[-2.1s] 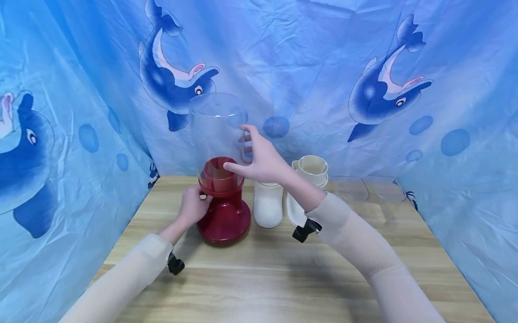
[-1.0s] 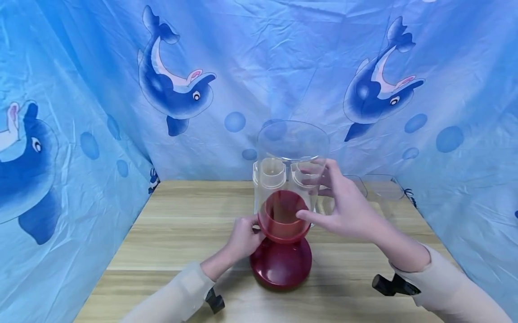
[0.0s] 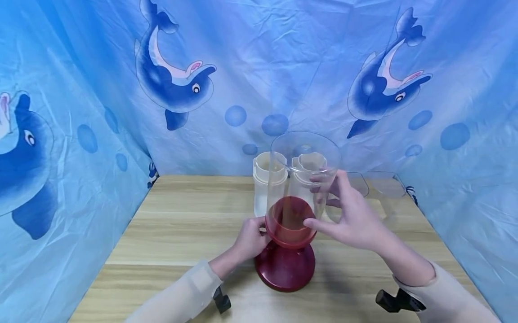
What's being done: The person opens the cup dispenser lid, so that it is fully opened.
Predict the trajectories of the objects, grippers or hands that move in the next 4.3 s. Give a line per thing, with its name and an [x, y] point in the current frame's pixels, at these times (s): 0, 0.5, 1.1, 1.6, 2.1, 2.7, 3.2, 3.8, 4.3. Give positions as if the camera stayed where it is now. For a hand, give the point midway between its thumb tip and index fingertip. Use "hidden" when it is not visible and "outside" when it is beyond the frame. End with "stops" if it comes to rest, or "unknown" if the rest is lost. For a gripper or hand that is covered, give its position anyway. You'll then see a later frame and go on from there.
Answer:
right hand: [308, 202] [307, 202] [303, 210] [303, 215] [304, 213] stops

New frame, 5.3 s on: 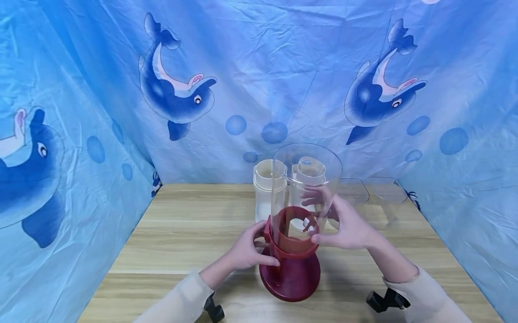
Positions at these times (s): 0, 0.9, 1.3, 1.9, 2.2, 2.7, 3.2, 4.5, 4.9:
left hand: [276, 244] [279, 245] [282, 235] [284, 236] [283, 237] [285, 242] stops
right hand: [309, 227] [307, 225] [303, 193] [302, 195] [310, 192] [303, 186] [305, 175] [304, 168] [304, 168]

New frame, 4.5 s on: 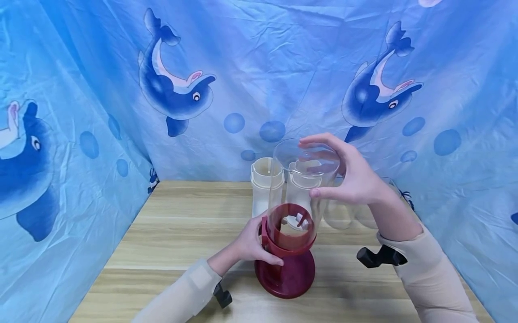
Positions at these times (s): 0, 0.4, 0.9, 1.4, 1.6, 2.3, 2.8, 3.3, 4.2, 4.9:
clear plastic dispenser cover: [299, 192] [299, 192] [298, 194] [298, 193] [300, 191] [301, 191] [303, 187] [324, 171] [357, 178] [369, 181]
left hand: [282, 239] [282, 240] [281, 240] [281, 240] [281, 239] [281, 240] [282, 239] [275, 236] [276, 250] [268, 247]
right hand: [301, 166] [301, 167] [299, 173] [299, 169] [301, 164] [302, 169] [306, 159] [333, 140] [372, 148] [383, 154]

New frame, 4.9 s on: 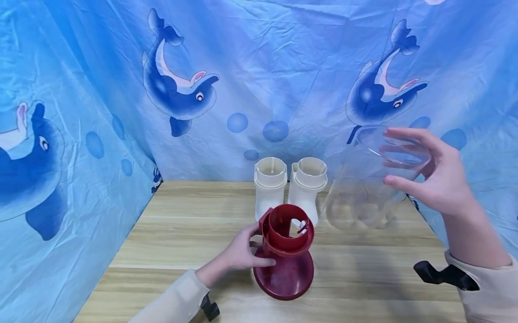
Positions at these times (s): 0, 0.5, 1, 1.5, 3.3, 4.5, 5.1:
dark red dispenser base: [286, 255] [280, 253] [274, 252] [271, 252] [220, 202] [220, 197] [221, 196]
clear plastic dispenser cover: [373, 181] [385, 182] [401, 182] [409, 185] [452, 197] [431, 197] [426, 196]
left hand: [271, 248] [265, 241] [262, 235] [252, 234] [205, 197] [207, 193] [208, 192]
right hand: [387, 155] [403, 155] [414, 153] [425, 154] [488, 161] [452, 174] [441, 175]

